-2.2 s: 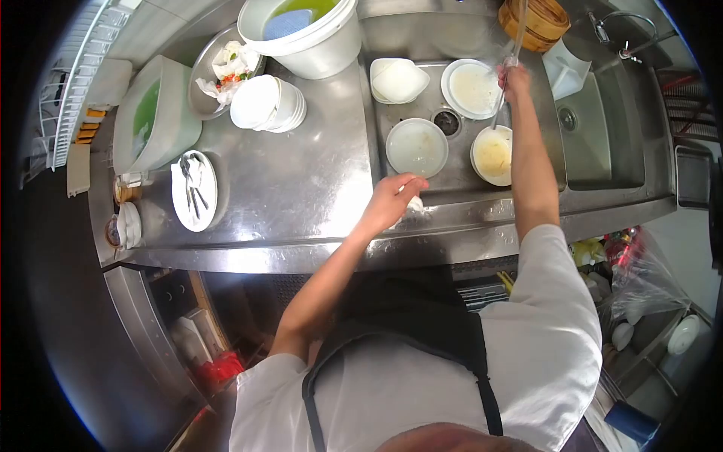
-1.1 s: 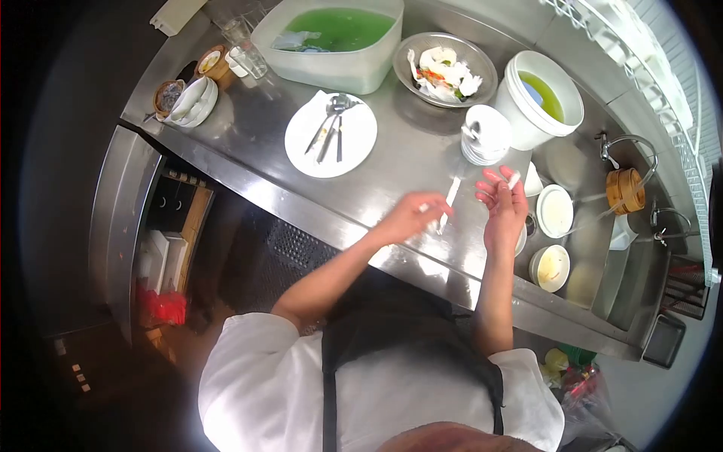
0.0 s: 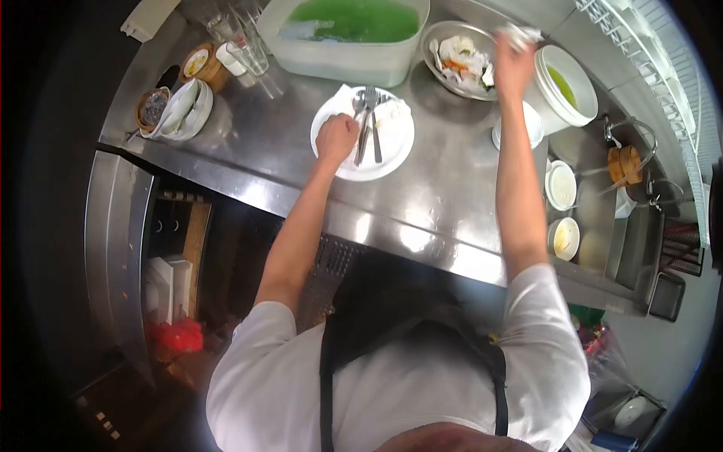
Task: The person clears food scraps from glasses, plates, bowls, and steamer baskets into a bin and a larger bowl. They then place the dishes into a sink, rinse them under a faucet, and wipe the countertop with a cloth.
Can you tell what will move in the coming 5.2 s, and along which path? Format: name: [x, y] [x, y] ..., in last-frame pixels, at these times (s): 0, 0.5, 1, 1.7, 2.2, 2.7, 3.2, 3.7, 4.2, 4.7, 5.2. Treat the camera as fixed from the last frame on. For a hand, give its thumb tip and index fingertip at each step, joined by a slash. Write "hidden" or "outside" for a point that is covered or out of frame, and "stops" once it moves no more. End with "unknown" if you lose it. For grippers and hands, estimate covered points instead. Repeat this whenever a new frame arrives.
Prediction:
crumpled white napkin: [392, 113] [390, 111] [472, 44] hidden hidden hidden hidden hidden hidden hidden hidden
flat white paper napkin: [342, 102] [342, 102] [342, 102] [342, 102] [342, 102] [342, 102] [342, 102] [342, 102] [342, 102] [342, 102] [407, 107]
bunch of spoons and forks: [367, 122] [366, 123] [367, 115] [370, 108] [371, 112] [349, 108] [347, 100] [362, 114] [373, 133] [419, 164] [459, 179]
left hand: [357, 125]/[349, 123] [375, 127]/[356, 122] [369, 135]/[355, 122] [366, 126]/[358, 119] [375, 124]/[369, 123] [353, 112]/[357, 112] [355, 100]/[357, 105] [363, 126]/[358, 122] [383, 101]/[387, 105] [371, 125]/[368, 116] [400, 119]/[402, 100]
right hand: [496, 34]/[507, 33] [396, 114]/[397, 100] [470, 59]/[486, 49] [369, 114]/[369, 114] [390, 112]/[393, 112] [403, 111]/[400, 114] [402, 95]/[396, 104] [442, 80]/[422, 81] [393, 123]/[375, 132] [418, 158]/[407, 156] [455, 178]/[449, 174]

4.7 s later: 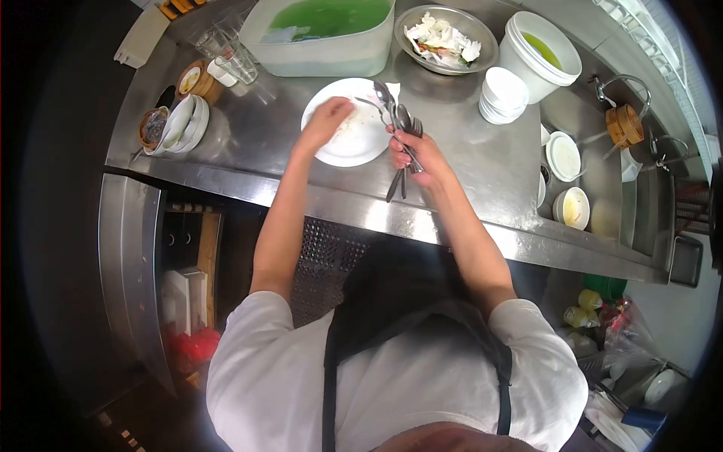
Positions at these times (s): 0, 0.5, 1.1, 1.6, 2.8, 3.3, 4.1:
flat white paper napkin: [382, 97] [392, 90] [459, 34] hidden hidden hidden hidden
bunch of spoons and forks: [401, 138] [444, 147] [467, 159] [414, 140] hidden hidden hidden
large round white plate: [349, 122] [349, 122] [349, 122] [353, 124] [533, 186] [580, 154] [556, 165]
left hand: [353, 109]/[350, 103] [382, 102]/[382, 84] [458, 26]/[451, 19] [319, 124]/[304, 121] [514, 191]/[509, 179] [577, 184]/[567, 178] [558, 167]/[549, 165]
right hand: [399, 131]/[389, 133] [439, 146]/[433, 144] [463, 158]/[457, 156] [408, 133]/[403, 134] [564, 204]/[556, 199] [593, 166]/[589, 167] [559, 158]/[553, 163]

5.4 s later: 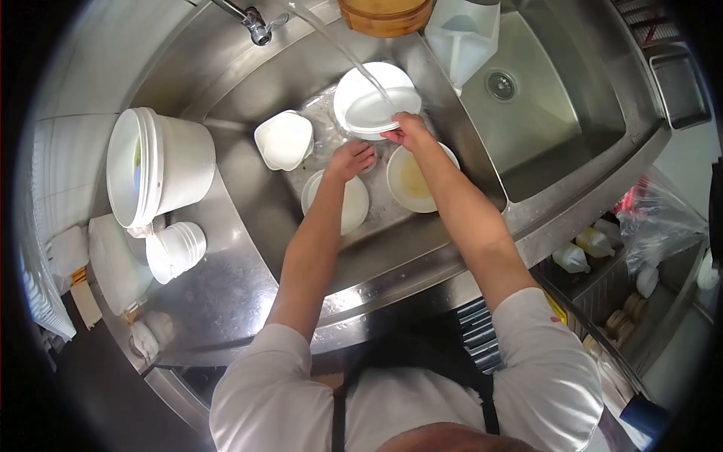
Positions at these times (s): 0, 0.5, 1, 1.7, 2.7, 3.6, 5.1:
stack of small white plates: [378, 97] [377, 96] [369, 102] [360, 109] stops
stack of soiled white bowls: [144, 343] [144, 343] [144, 343] [144, 343] [154, 336] [208, 290] [208, 290]
square white dish with sauce stain: [137, 362] [137, 362] [137, 362] [137, 362] [142, 347] [162, 336] [173, 329]
bunch of serving cutlery: hidden hidden hidden hidden [156, 353] [193, 348] [202, 361]
left hand: [356, 140]/[362, 140] [295, 153]/[306, 150] [315, 229]/[322, 214] [165, 348]/[165, 345] [156, 352]/[156, 346] [149, 327]/[143, 325] [201, 364]/[214, 360]
right hand: [392, 114]/[389, 116] [389, 114]/[395, 112] [390, 89]/[387, 90] [235, 236]/[240, 224] [191, 307]/[192, 303] [165, 330]/[177, 315] [190, 324]/[192, 318]

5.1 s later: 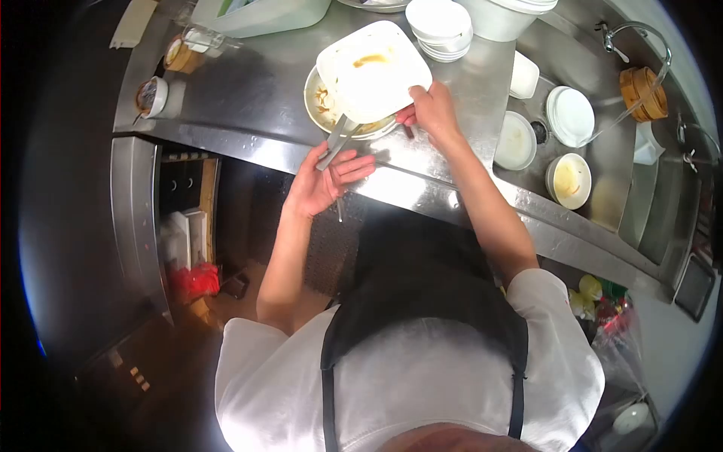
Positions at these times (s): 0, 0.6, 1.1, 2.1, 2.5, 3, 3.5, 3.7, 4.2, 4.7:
stack of soiled white bowls: [351, 99] [351, 99] [351, 99] [351, 99] [351, 99] [350, 92] [364, 90] [370, 92] [384, 90] [377, 102]
square white dish with sauce stain: [374, 71] [595, 124] [541, 86] [520, 70] stops
bunch of serving cutlery: [337, 140] [385, 104] [390, 81] [497, 128] [591, 123] [591, 118] [612, 155] [524, 133] hidden hidden
metal fork: [339, 194] [319, 180] [377, 80] hidden hidden hidden hidden hidden hidden hidden
left hand: [326, 141]/[358, 152] [329, 175]/[340, 185] [413, 99]/[360, 96] [480, 173]/[471, 157] [367, 128]/[358, 119] [330, 136]/[312, 129] [315, 110]/[314, 95] [302, 101]/[302, 82] [310, 102]/[312, 80] [306, 95]/[318, 79]
right hand: [413, 90]/[404, 89] [599, 148]/[592, 146] [551, 97]/[545, 100] [481, 137]/[471, 139] [584, 119]/[583, 119] [593, 125]/[586, 121] [607, 148]/[602, 140] [519, 122]/[508, 119] [339, 41]/[368, 37] [373, 108]/[384, 101]

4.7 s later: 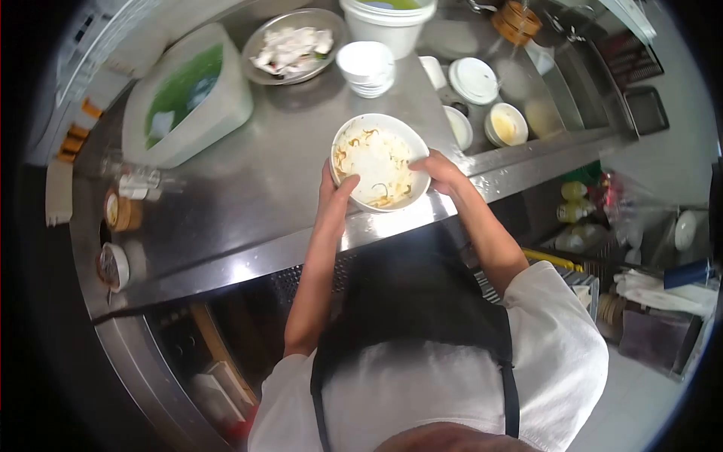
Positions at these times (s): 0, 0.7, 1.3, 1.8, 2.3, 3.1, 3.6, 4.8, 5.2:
stack of soiled white bowls: [380, 162] [433, 112] [426, 118] hidden hidden [429, 112] stops
bamboo steamer basket: [106, 266] [106, 266] [106, 266] [106, 266] [95, 289] [239, 205] [324, 141] outside [498, 46]
gray steamer liner: [141, 232] [141, 232] [141, 232] [141, 232] [78, 308] [276, 189] [307, 154] [361, 1] hidden
white bowl with orange sauce: [116, 267] [116, 267] [116, 267] [116, 267] [104, 287] [260, 199] [294, 169] stops
metal ladle: hidden hidden hidden [101, 310] [103, 310] [209, 199] [252, 140] stops
left hand: [354, 175]/[341, 157] [363, 189]/[361, 182] [308, 242]/[302, 229] [137, 272]/[132, 268] [120, 270]/[115, 270] [296, 225]/[295, 214] [344, 160]/[332, 147] [275, 140]/[268, 135] [270, 137]/[264, 133]
right hand: [411, 164]/[407, 155] [457, 107]/[455, 101] [441, 119]/[444, 119] [457, 97]/[463, 97] [341, 136]/[347, 127] [252, 175]/[242, 157] [312, 124]/[318, 119] outside [508, 43]/[504, 42]

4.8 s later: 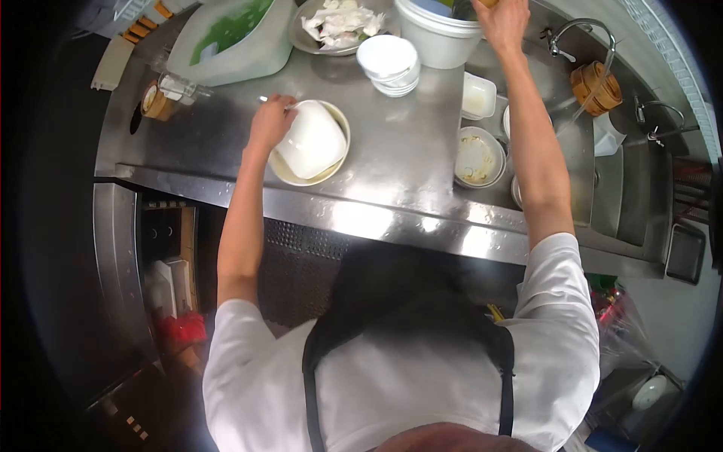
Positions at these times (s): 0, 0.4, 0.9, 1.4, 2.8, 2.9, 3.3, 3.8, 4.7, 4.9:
bamboo steamer basket: [483, 5] [578, 128] [604, 75] [608, 80] stops
square white dish: [310, 139] [296, 139] [303, 133] [513, 137] [478, 94] stops
metal ladle: [275, 103] [275, 103] [275, 103] [275, 103] [436, 134] [501, 124] [568, 130] [560, 136] [261, 49] hidden
left hand: [295, 111]/[292, 102] [290, 105]/[288, 99] [291, 120]/[291, 119] [506, 121]/[495, 124] [404, 162]/[400, 157] [473, 144]/[463, 152] [571, 138]/[572, 142] [558, 153]/[556, 146] [268, 79]/[281, 88] [216, 27]/[224, 28]
right hand: [479, 0]/outside [595, 131]/[592, 128] [625, 83]/[622, 99] [558, 139]/[542, 135] [509, 109]/[503, 108] [527, 111]/[516, 107] [568, 124]/[569, 115] [558, 119]/[553, 122] [492, 134]/[487, 130] [354, 150]/[358, 144]

